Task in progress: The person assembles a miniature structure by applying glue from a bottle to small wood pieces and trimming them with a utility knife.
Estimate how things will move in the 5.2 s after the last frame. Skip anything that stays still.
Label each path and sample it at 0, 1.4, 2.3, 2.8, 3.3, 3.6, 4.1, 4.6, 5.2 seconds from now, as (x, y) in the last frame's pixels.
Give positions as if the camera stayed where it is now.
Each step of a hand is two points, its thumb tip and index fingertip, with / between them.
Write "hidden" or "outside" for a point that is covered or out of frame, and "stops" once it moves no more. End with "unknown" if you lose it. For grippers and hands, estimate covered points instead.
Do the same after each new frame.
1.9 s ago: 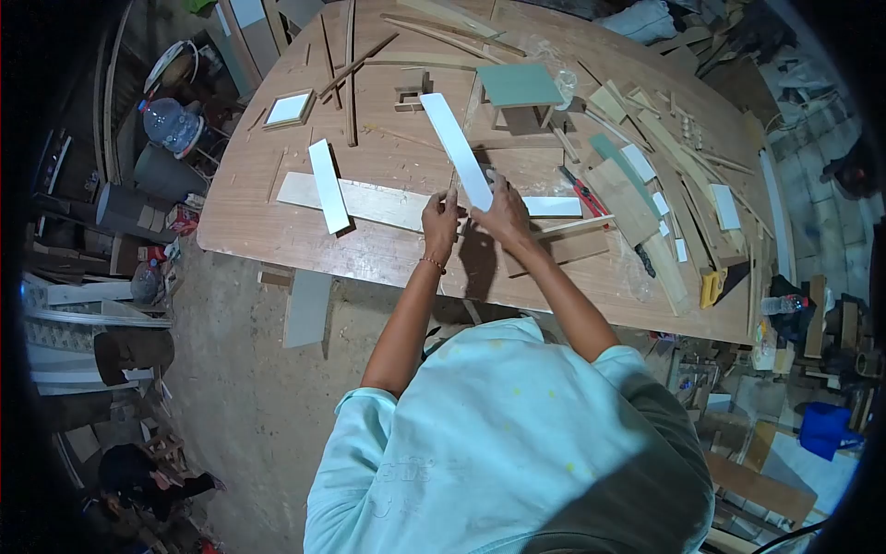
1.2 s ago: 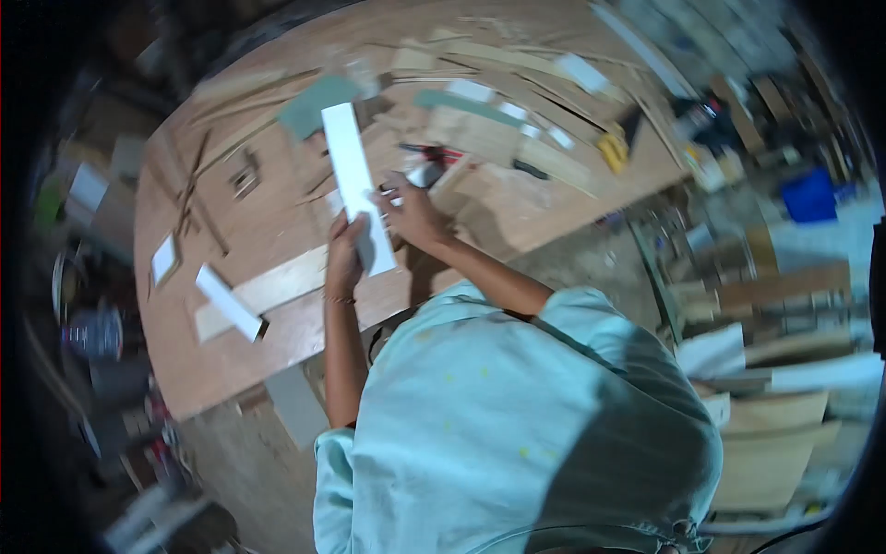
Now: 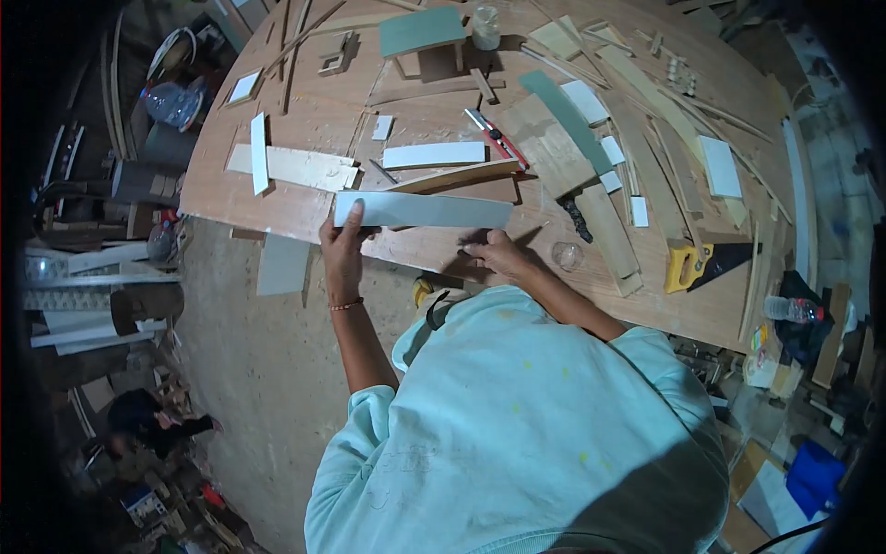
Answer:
long white-faced wood strip: (422, 211) (459, 185) (487, 161) (464, 164) (437, 163) (417, 182) (410, 196) (406, 204) (404, 202)
red utility knife: (498, 140) (498, 140) (496, 138) (495, 136) (490, 110) (464, 177) (446, 196) (443, 212) (439, 204)
left hand: (357, 205)/(365, 206) (444, 154)/(439, 156) (455, 109)/(461, 118) (433, 119)/(438, 126) (406, 120)/(412, 124) (383, 149)/(391, 146) (391, 176)/(396, 174) (406, 199)/(402, 185) (408, 196)/(401, 184)
right hand: (466, 247)/(463, 238) (511, 201)/(511, 208) (495, 141)/(506, 134) (493, 142)/(503, 130) (486, 118)/(498, 107) (453, 185)/(461, 175) (430, 206)/(436, 203) (424, 218)/(428, 216) (426, 217)/(432, 210)

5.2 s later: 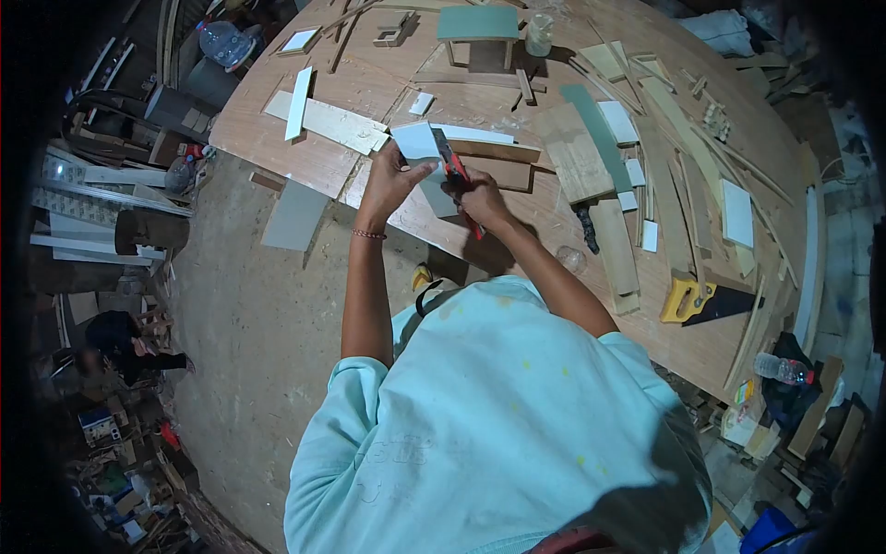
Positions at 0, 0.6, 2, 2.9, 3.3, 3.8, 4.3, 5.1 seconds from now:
long white-faced wood strip: (426, 165) (422, 154) (425, 153) (422, 154) (424, 155) (424, 153) (425, 154) (407, 156)
left hand: (431, 160)/(428, 148) (419, 145)/(417, 137) (425, 142)/(420, 136) (422, 143)/(417, 136) (422, 144)/(418, 137) (425, 142)/(420, 138) (425, 144)/(421, 137) (391, 132)/(392, 137)
right hand: (443, 188)/(451, 184) (456, 194)/(467, 198) (461, 198)/(477, 196) (462, 192)/(479, 194) (461, 195)/(478, 197) (463, 194)/(478, 196) (459, 196)/(475, 196) (445, 207)/(450, 198)

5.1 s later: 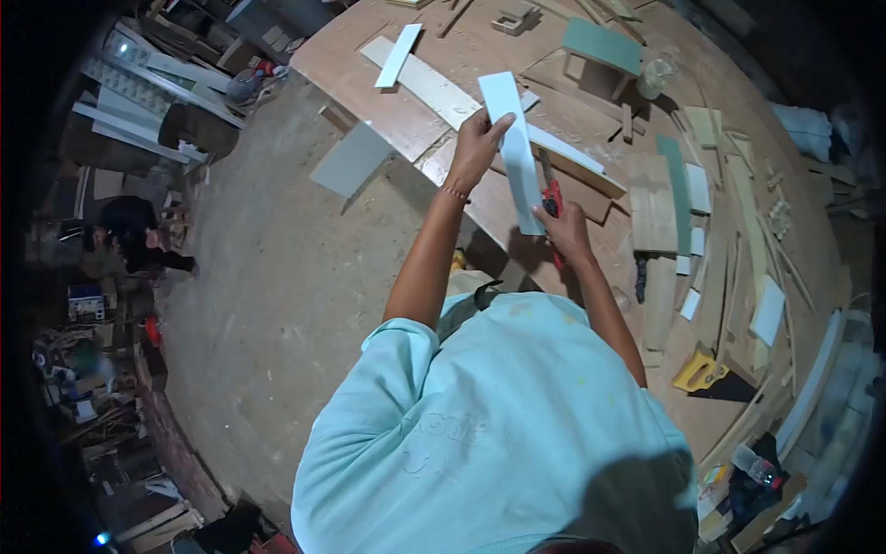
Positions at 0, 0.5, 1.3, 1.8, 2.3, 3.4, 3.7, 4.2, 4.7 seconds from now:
long white-faced wood strip: (515, 152) (499, 114) (480, 143) (511, 167) (526, 178) stops
red utility knife: (552, 206) (565, 189) (542, 218) (547, 229) (547, 228) (549, 226) (549, 224) (544, 217) (544, 213)
left hand: (509, 123)/(505, 127) (497, 143)/(512, 158) (507, 193)/(505, 180) (516, 208)/(518, 195) (524, 198)/(526, 187) (528, 181)/(531, 176) stops
right hand: (531, 213)/(537, 206) (573, 174)/(550, 174) (538, 232)/(548, 233) (545, 241)/(551, 250) (541, 238)/(554, 233) (546, 239)/(554, 246) (545, 235)/(548, 247) (538, 230)/(542, 240) (542, 228)/(546, 228)

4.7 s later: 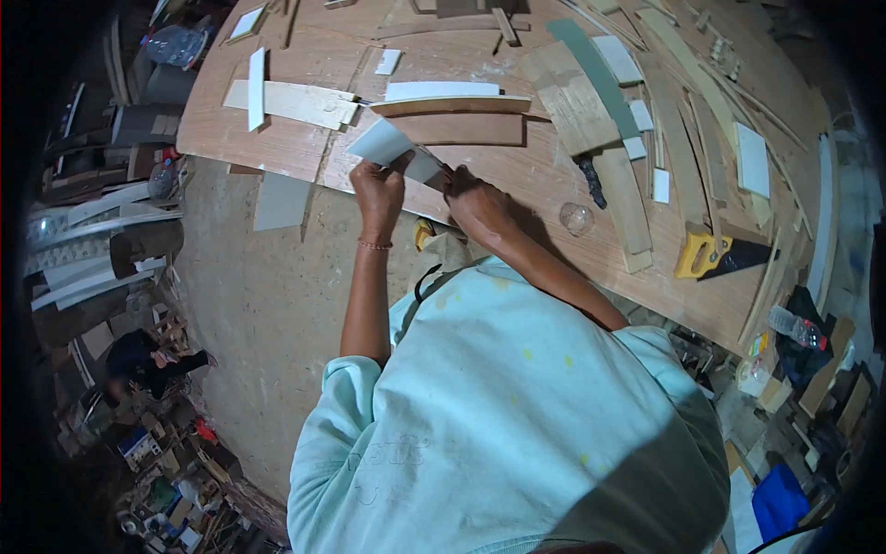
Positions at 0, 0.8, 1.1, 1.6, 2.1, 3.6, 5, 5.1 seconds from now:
long white-faced wood strip: (397, 151) (269, 135) (224, 132) (229, 115) (233, 119) (224, 120) (241, 120) (241, 120)
red utility knife: (446, 170) (328, 132) (310, 95) (300, 119) (284, 129) stops
left hand: (408, 153)/(406, 150) (279, 137)/(276, 133) (228, 125)/(227, 127) (233, 112)/(234, 109) (235, 119)/(234, 113) (221, 115)/(217, 114) (252, 124)/(247, 121) (251, 125)/(247, 123)
right hand: (451, 188)/(457, 183) (327, 147)/(345, 140) (302, 106)/(324, 99) (293, 129)/(314, 129) (278, 142)/(300, 136) (278, 139)/(297, 130) stops

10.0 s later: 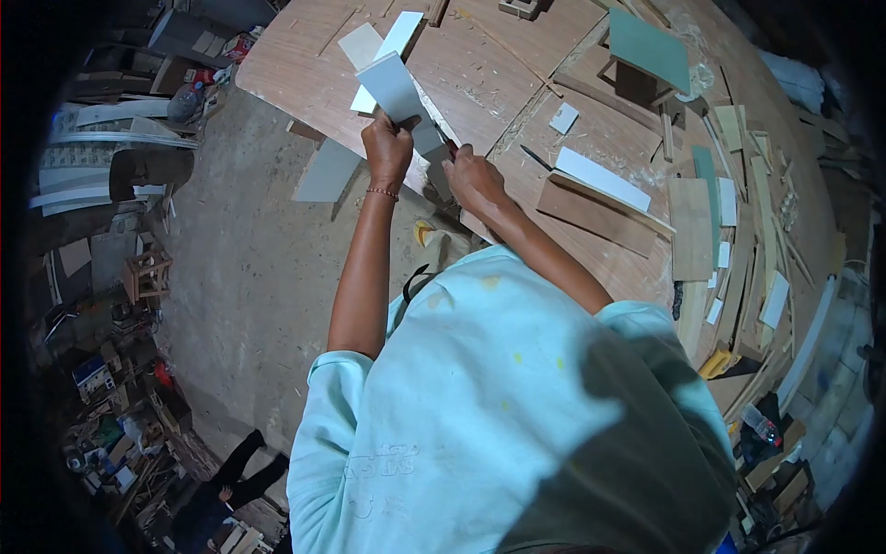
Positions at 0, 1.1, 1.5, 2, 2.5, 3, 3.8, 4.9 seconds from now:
long white-faced wood strip: (401, 101) (405, 105) (403, 102) (382, 120) (398, 106) (401, 108) (402, 99) (400, 112)
red utility knife: (451, 148) (452, 152) (452, 156) (486, 153) (472, 153) (470, 165) (465, 157) (464, 167)
left hand: (408, 121)/(404, 112) (412, 121)/(409, 111) (407, 124)/(407, 113) (385, 115)/(374, 116) (413, 123)/(425, 135) (398, 126)/(417, 142) (419, 141)/(420, 124) (425, 146)/(417, 135)
right hand: (447, 163)/(465, 161) (441, 171)/(461, 164) (444, 171)/(460, 168) (466, 142)/(476, 153) (450, 164)/(463, 161) (475, 147)/(462, 167) (465, 172)/(477, 173) (463, 181)/(474, 178)

